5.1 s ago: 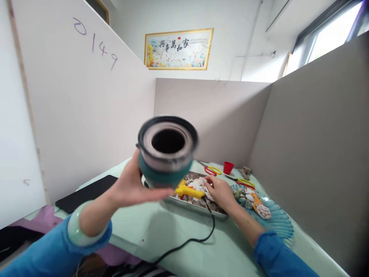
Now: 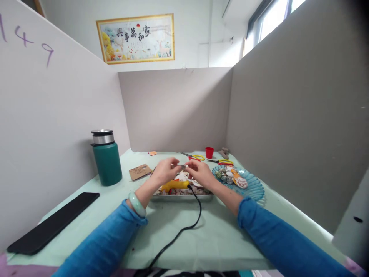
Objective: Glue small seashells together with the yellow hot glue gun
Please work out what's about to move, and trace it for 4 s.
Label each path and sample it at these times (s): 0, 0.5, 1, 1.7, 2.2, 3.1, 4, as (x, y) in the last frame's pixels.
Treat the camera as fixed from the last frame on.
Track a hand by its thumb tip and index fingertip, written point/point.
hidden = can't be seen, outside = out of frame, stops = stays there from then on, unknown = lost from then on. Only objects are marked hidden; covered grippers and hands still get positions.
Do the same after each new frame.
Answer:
left hand: (181, 165)/(181, 164) (181, 170)/(183, 172) (181, 171)/(183, 171) (185, 170)/(186, 169) stops

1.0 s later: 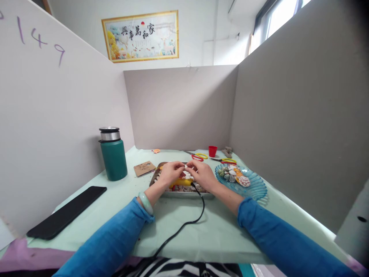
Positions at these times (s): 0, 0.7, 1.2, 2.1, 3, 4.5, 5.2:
yellow hot glue gun: (180, 182) (180, 182) (180, 182) (180, 182) (180, 182) (196, 156) (195, 156)
right hand: (187, 168)/(186, 168) (187, 169)/(186, 167) (188, 168)/(186, 165) (189, 169)/(187, 164) (189, 168)/(186, 163) (188, 166)/(189, 160) (188, 166)/(189, 161)

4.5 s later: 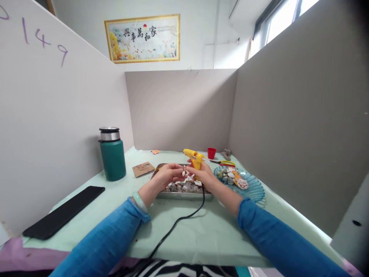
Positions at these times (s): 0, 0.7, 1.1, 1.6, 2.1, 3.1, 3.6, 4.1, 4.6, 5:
yellow hot glue gun: (195, 158) (194, 158) (193, 159) (195, 158) (196, 157) (192, 160) (189, 165) (198, 158) (193, 164) (192, 164)
small white seashell piece: (184, 172) (185, 170) (178, 162) (184, 166) (185, 168) (165, 156) (165, 156) (175, 163) stops
left hand: (186, 170)/(183, 170) (187, 170)/(184, 169) (178, 165)/(178, 162) (183, 168)/(183, 164) (186, 171)/(185, 166) (168, 154)/(165, 154) (168, 155)/(166, 155) (176, 163)/(177, 161) (174, 162)/(174, 159) (175, 163)/(174, 159)
right hand: (187, 168)/(188, 162) (186, 168)/(187, 163) (187, 168)/(187, 166) (188, 167)/(188, 164) (187, 168)/(189, 163) (184, 169)/(186, 167) (182, 169)/(183, 171) (192, 161)/(192, 169) (188, 171)/(193, 179) (187, 172)/(193, 180)

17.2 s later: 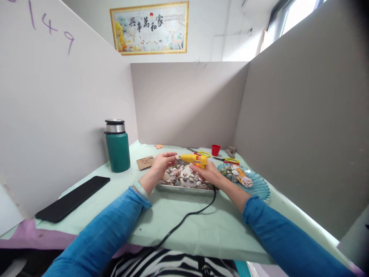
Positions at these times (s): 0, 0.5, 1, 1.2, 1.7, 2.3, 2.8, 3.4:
small white seashell piece: (177, 156) (179, 157) (187, 161) (189, 162) (188, 163) (187, 163) (188, 163) (176, 155)
left hand: (179, 158)/(177, 155) (181, 158)/(178, 155) (189, 163)/(187, 161) (189, 163)/(188, 161) (190, 164)/(188, 165) (189, 165)/(188, 164) (190, 166)/(188, 167) (177, 157)/(177, 156)
right hand: (190, 166)/(195, 174) (191, 165)/(195, 170) (189, 164)/(191, 165) (191, 162)/(191, 161) (190, 163)/(190, 164) (191, 164)/(190, 165) (190, 164)/(190, 166) (192, 162)/(194, 167)

